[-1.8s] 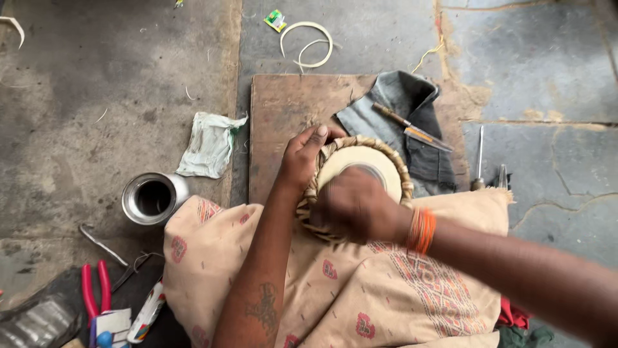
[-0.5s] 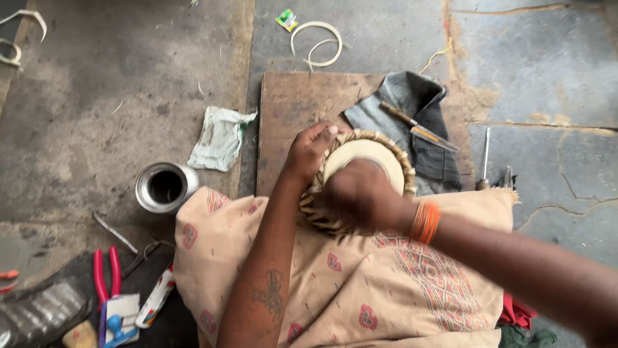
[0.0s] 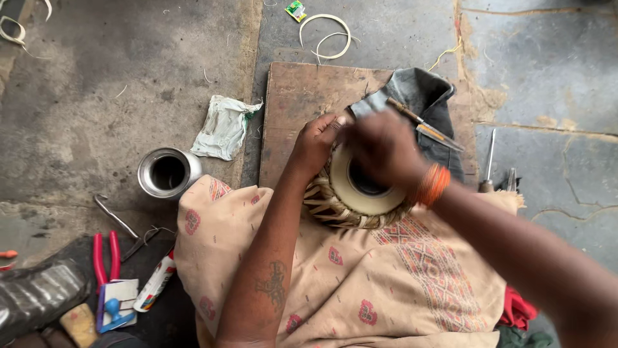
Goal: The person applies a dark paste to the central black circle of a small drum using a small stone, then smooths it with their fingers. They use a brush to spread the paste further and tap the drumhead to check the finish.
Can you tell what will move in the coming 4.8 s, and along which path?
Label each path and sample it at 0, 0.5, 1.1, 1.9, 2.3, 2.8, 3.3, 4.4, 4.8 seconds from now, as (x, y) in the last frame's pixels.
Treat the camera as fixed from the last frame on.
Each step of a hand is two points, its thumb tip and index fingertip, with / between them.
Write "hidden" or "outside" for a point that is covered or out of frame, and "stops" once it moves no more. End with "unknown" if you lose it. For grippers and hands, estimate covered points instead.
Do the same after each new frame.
left hand: (341, 121)/(347, 126) (340, 121)/(350, 126) (348, 128)/(333, 125) (354, 136)/(358, 126) (352, 133)/(357, 124) (353, 129)/(357, 125) (342, 121)/(345, 128) (336, 117)/(345, 130) (343, 125)/(328, 132)
right hand: (347, 161)/(342, 155) (339, 174)/(338, 166) (359, 174)/(365, 167) (367, 192)/(369, 187) (372, 170)/(374, 174) (365, 175)/(371, 167) (352, 188)/(351, 178) (341, 169)/(341, 163) (361, 175)/(364, 167)

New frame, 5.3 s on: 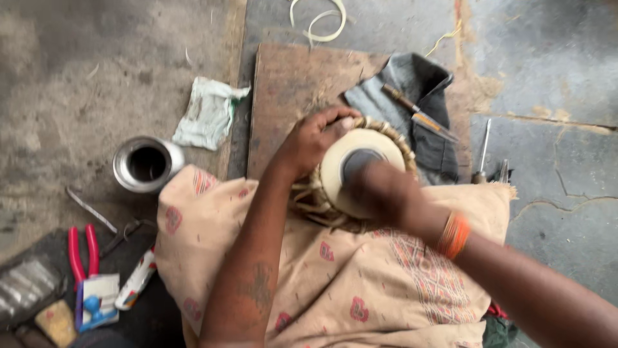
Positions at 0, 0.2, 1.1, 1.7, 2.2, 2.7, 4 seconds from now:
right hand: (358, 174)/(361, 166) (354, 189)/(355, 178) (362, 158)/(366, 149) (352, 193)/(353, 184) (360, 175)/(365, 165) (358, 190)/(354, 183) (356, 182)/(350, 170)

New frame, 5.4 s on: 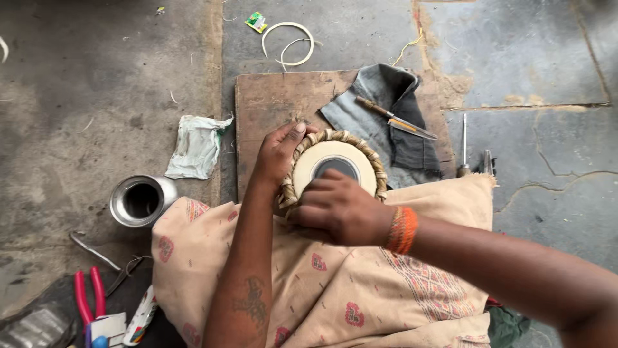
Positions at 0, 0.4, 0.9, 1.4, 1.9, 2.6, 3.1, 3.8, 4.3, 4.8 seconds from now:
left hand: (300, 127)/(314, 133) (304, 128)/(319, 133) (304, 127)/(319, 129) (308, 126)/(322, 133) (309, 125)/(324, 130) (288, 123)/(282, 136) (316, 137)/(327, 135) (318, 134)/(324, 133) stops
right hand: (311, 194)/(313, 188) (317, 198)/(314, 188) (307, 171)/(307, 160) (314, 193)/(308, 184) (329, 172)/(331, 163) (319, 149)/(319, 138) (317, 215)/(311, 204) (332, 197)/(326, 188) (344, 174)/(342, 167) (333, 190)/(326, 182)

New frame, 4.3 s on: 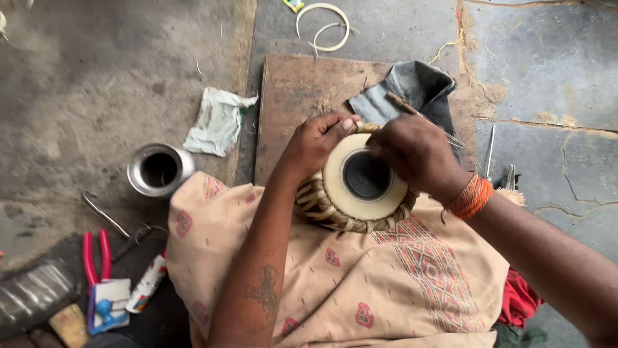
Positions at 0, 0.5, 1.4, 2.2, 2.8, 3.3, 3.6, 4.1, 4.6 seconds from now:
small drum with braided rim: (361, 177) (362, 172) (359, 175) (358, 179) (361, 199) (403, 201) (405, 201) (387, 198) (383, 197)
small dark polishing stone: (379, 148) hidden hidden (425, 130) hidden hidden hidden hidden hidden
left hand: (352, 123)/(357, 120) (352, 122)/(357, 122) (336, 116)/(351, 117) (333, 122)/(342, 128) (336, 137)/(337, 148) (385, 139)/(380, 148) (392, 145)/(391, 138) (422, 265)/(422, 207) (441, 268)/(448, 191)
right hand: (372, 170)/(371, 163) (358, 186)/(353, 177) (339, 155)/(337, 150) (424, 114)/(422, 115) (374, 167)/(378, 158) (435, 160)/(400, 142) (423, 168)/(394, 148) (411, 166)/(385, 146) (404, 167)/(379, 146)

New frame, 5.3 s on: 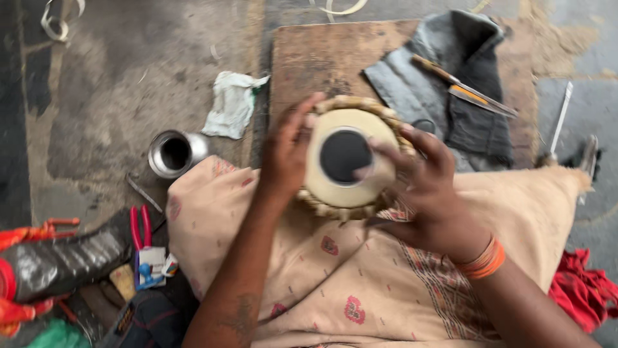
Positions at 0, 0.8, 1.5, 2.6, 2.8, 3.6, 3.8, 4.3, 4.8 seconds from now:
small drum with braided rim: (348, 157) (358, 156) (362, 162) (359, 167) (360, 167) (358, 163) stops
grey stained cloth: (446, 87) (446, 87) (446, 87) (446, 87) (449, 78) (464, 80) stops
left hand: (312, 113)/(319, 92) (319, 113)/(325, 94) (321, 121)/(326, 102) (318, 129)/(323, 108) (321, 128)/(325, 108) (319, 123)/(323, 104) (320, 122)/(323, 103) (320, 125)/(321, 106) (323, 123)/(326, 103)
right hand: (384, 224)/(390, 153) (390, 243)/(398, 150) (366, 217)/(366, 147) (479, 99)/(483, 88) (470, 108)/(481, 99) (595, 86)/outside (520, 121)/(540, 87) (482, 134)/(498, 86) (484, 121)/(517, 73)

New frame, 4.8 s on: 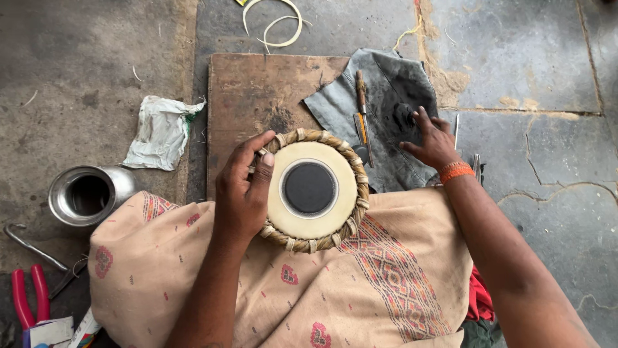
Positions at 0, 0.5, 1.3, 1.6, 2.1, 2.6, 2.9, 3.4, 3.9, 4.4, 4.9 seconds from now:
small drum with braided rim: (308, 189) (305, 189) (301, 188) (301, 188) (301, 188) (308, 184) (319, 185) (325, 189) (318, 194) (318, 191) (315, 196)
left hand: (268, 155)/(269, 135) (265, 155)/(266, 136) (309, 254)/(286, 205) (304, 262)/(279, 202) (331, 252)/(310, 181) (314, 126)/(319, 111) (316, 132)/(320, 125) (321, 133)/(322, 127) (315, 141)/(316, 132) (298, 130)/(283, 124) (316, 139)/(323, 134)
right hand: (396, 146)/(416, 107) (398, 153)/(408, 123) (424, 124)/(422, 114) (416, 142)/(413, 123) (398, 157)/(395, 141) (320, 249)/(317, 175) (333, 267)/(324, 181) (323, 282)/(317, 188) (321, 274)/(321, 192) (332, 268)/(337, 185) (315, 274)/(318, 185)

